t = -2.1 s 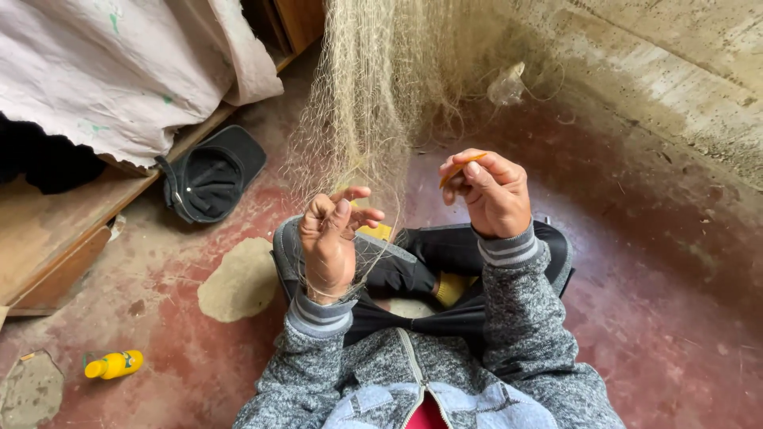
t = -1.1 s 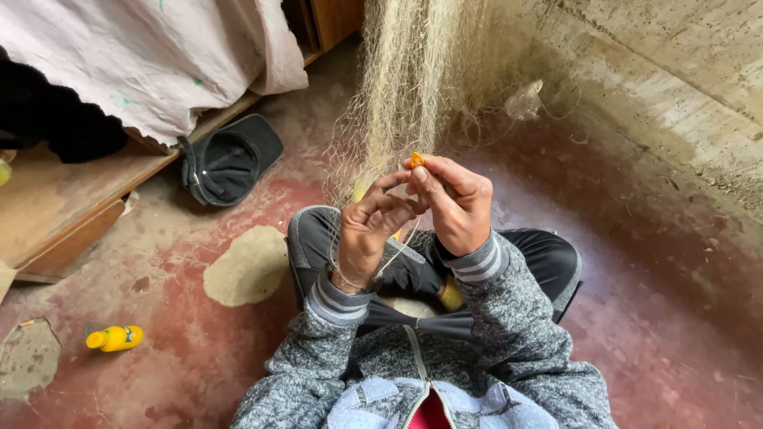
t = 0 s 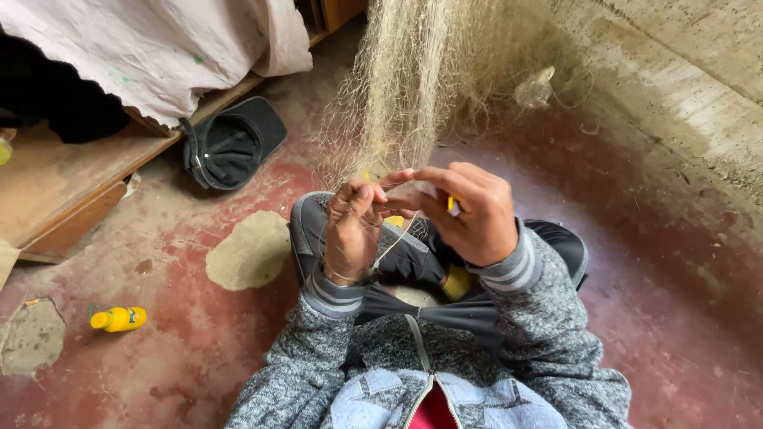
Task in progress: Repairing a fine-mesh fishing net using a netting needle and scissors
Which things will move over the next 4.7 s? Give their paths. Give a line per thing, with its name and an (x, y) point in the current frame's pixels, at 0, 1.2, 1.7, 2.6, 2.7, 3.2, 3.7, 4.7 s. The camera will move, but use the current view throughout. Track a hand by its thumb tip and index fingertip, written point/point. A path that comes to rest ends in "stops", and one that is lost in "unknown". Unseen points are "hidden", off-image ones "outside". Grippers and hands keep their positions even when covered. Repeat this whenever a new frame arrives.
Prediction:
orange netting needle: (451, 203) (472, 175) (467, 164) (454, 191) (446, 202) (436, 232) (443, 238) (441, 245)
fine-mesh fishing net: (403, 89) (408, 78) (410, 74) (404, 81) (403, 81) (406, 84) (412, 87) (419, 85)
left hand: (364, 188)/(377, 203) (348, 185)/(352, 201) (376, 160)/(388, 159) (378, 169)/(388, 158) (384, 171)/(393, 157) (386, 164)/(398, 162) (388, 165)/(397, 162) (387, 166)/(402, 168)
right hand: (413, 193)/(413, 178) (435, 157)/(430, 157) (438, 153)/(433, 151) (431, 165)/(428, 164) (427, 171)/(422, 172) (422, 194)/(417, 195) (430, 199)/(426, 196) (443, 206)/(431, 205)

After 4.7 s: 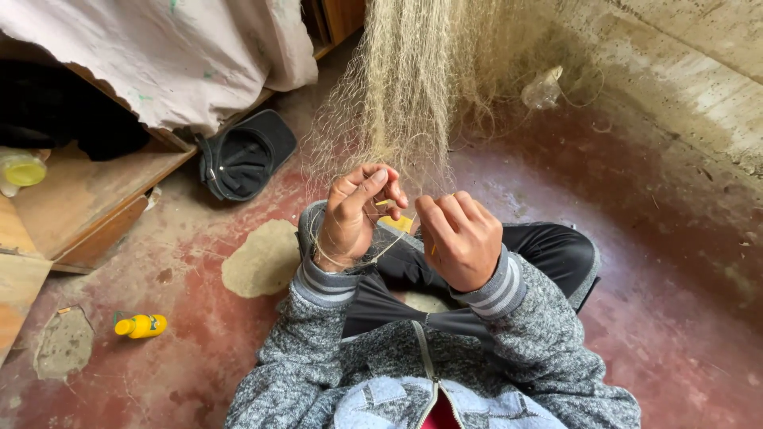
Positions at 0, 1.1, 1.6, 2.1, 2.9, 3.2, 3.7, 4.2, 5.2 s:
orange netting needle: (433, 247) (456, 241) (473, 202) (434, 176) (460, 158) (461, 159) (447, 166) (425, 168) (349, 312)
fine-mesh fishing net: (405, 91) (406, 89) (404, 88) (406, 72) (414, 39) (421, 38) (419, 51) (400, 63) (412, 73)
left hand: (380, 171)/(396, 173) (378, 169)/(386, 172) (349, 163)/(360, 164) (344, 166)/(357, 167) (360, 152)/(369, 157) (368, 158)/(379, 162) (377, 168)/(386, 171) (370, 179)/(381, 181) (385, 179)/(391, 184)
right hand: (433, 208)/(422, 207) (433, 218)/(424, 209) (476, 201)/(463, 194) (436, 168)/(424, 173) (466, 154)/(452, 158) (464, 159)/(452, 168) (448, 168)/(436, 161) (421, 168)/(411, 160) (356, 305)/(353, 295)

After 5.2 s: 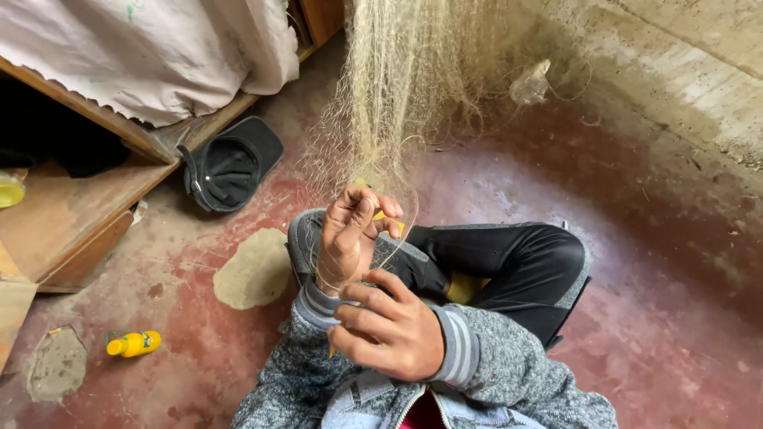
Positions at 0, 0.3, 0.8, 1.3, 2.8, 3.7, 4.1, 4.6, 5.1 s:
orange netting needle: (333, 348) (415, 246) (428, 224) (427, 217) (465, 248) (438, 228) (440, 233) (451, 225) (453, 236)
fine-mesh fishing net: (389, 93) (382, 95) (393, 101) (395, 99) (394, 99) (392, 101) (392, 104) (385, 108) (382, 110)
left hand: (366, 202)/(373, 206) (378, 200)/(385, 206) (391, 205)/(395, 212) (389, 206)/(394, 211) (368, 190)/(373, 195) (367, 185)/(371, 188) (363, 187)/(370, 193) (350, 187)/(368, 187) (351, 191)/(374, 182)
right hand: (339, 341)/(336, 329) (427, 250)/(405, 239) (423, 215)/(415, 209) (421, 210)/(416, 187) (493, 219)/(483, 214) (414, 225)/(406, 222) (417, 228)/(407, 227) (426, 219)/(416, 218) (427, 229)/(415, 227)

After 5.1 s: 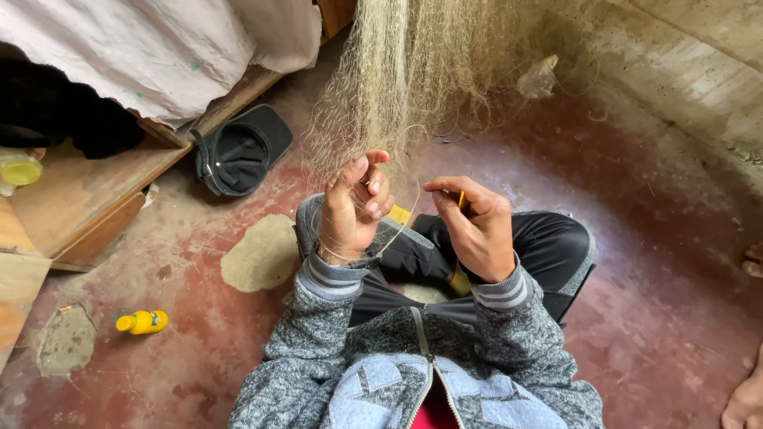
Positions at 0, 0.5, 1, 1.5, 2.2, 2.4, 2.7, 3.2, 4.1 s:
orange netting needle: (461, 200) (460, 210) (460, 220) (459, 224) (457, 231) (457, 233) (450, 240) (450, 229) (440, 249)
left hand: (363, 159)/(386, 150) (366, 163)/(384, 152) (373, 168)/(385, 158) (372, 170)/(382, 160) (390, 168)/(396, 163) (395, 171)/(400, 167) (393, 169)/(398, 167) (373, 165)/(380, 161) (375, 177)/(362, 162)
right hand: (437, 194)/(426, 191) (442, 207)/(425, 202) (444, 217)/(423, 207) (443, 224)/(422, 211) (440, 229)/(418, 217) (442, 231)/(418, 218) (436, 237)/(413, 223) (437, 229)/(414, 216) (417, 247)/(407, 209)

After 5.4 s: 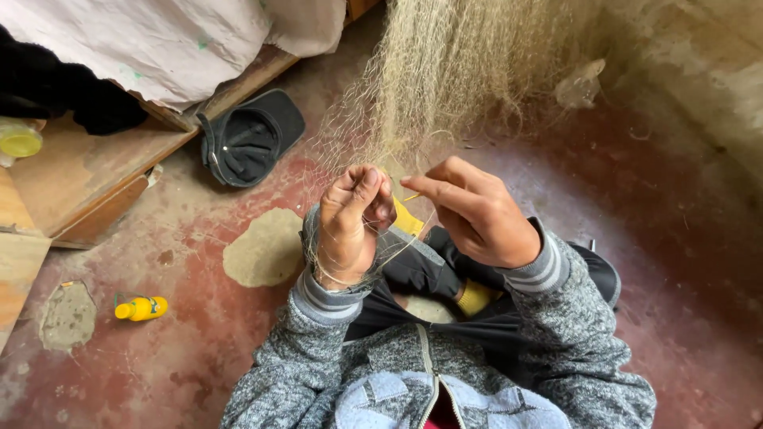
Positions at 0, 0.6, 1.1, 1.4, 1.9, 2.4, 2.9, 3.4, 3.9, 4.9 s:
orange netting needle: hidden (423, 191) (405, 198) (386, 218) (479, 304) (472, 217) (446, 246) (446, 268) (484, 255) (473, 242)
fine-mesh fishing net: (420, 83) (427, 87) (432, 91) (432, 94) (432, 91) (437, 94) (437, 90) (440, 107) (422, 126) (415, 127)
left hand: (371, 172)/(380, 182) (386, 179)/(396, 186) (387, 189)/(394, 186) (385, 182)/(393, 182) (391, 183)/(399, 188) (385, 181)/(393, 192) (407, 186)/(420, 185) (412, 206)/(422, 209) (315, 247)/(371, 232) (295, 239)/(352, 261)
right hand: (435, 191)/(410, 184) (422, 192)/(414, 178) (398, 205)/(395, 187) (396, 206)/(389, 199) (481, 308)/(477, 295) (451, 214)/(465, 203) (435, 250)/(424, 235) (437, 275)/(425, 266) (465, 244)/(446, 232) (460, 243)/(442, 252)

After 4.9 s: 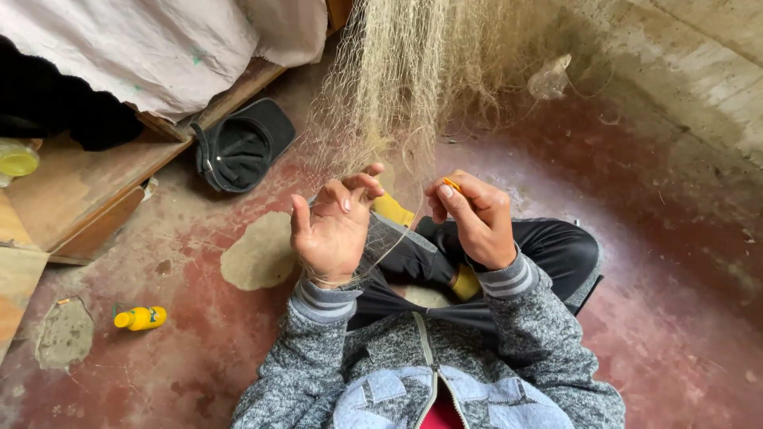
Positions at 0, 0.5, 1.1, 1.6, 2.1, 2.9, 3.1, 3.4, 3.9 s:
orange netting needle: (453, 187) (452, 189) (503, 197) (439, 210) (435, 204) (408, 202) (415, 202) (412, 198) (386, 217)
fine-mesh fishing net: (393, 86) (396, 87) (392, 93) (394, 95) (396, 94) (390, 99) stops
left hand: (292, 197)/(345, 214) (300, 202)/(358, 221) (309, 210)/(362, 236) (317, 221)/(364, 232) (321, 231)/(368, 239) (319, 242)/(367, 243) (315, 239)/(364, 241) (312, 236)/(360, 238) (322, 240)/(359, 238)
right hand: (442, 187)/(427, 201) (443, 189)/(428, 200) (503, 192)/(492, 177) (434, 209)/(426, 191) (428, 197)/(423, 182) (410, 202)/(407, 196) (414, 200)/(415, 193) (419, 205)/(417, 176) (389, 218)/(381, 209)

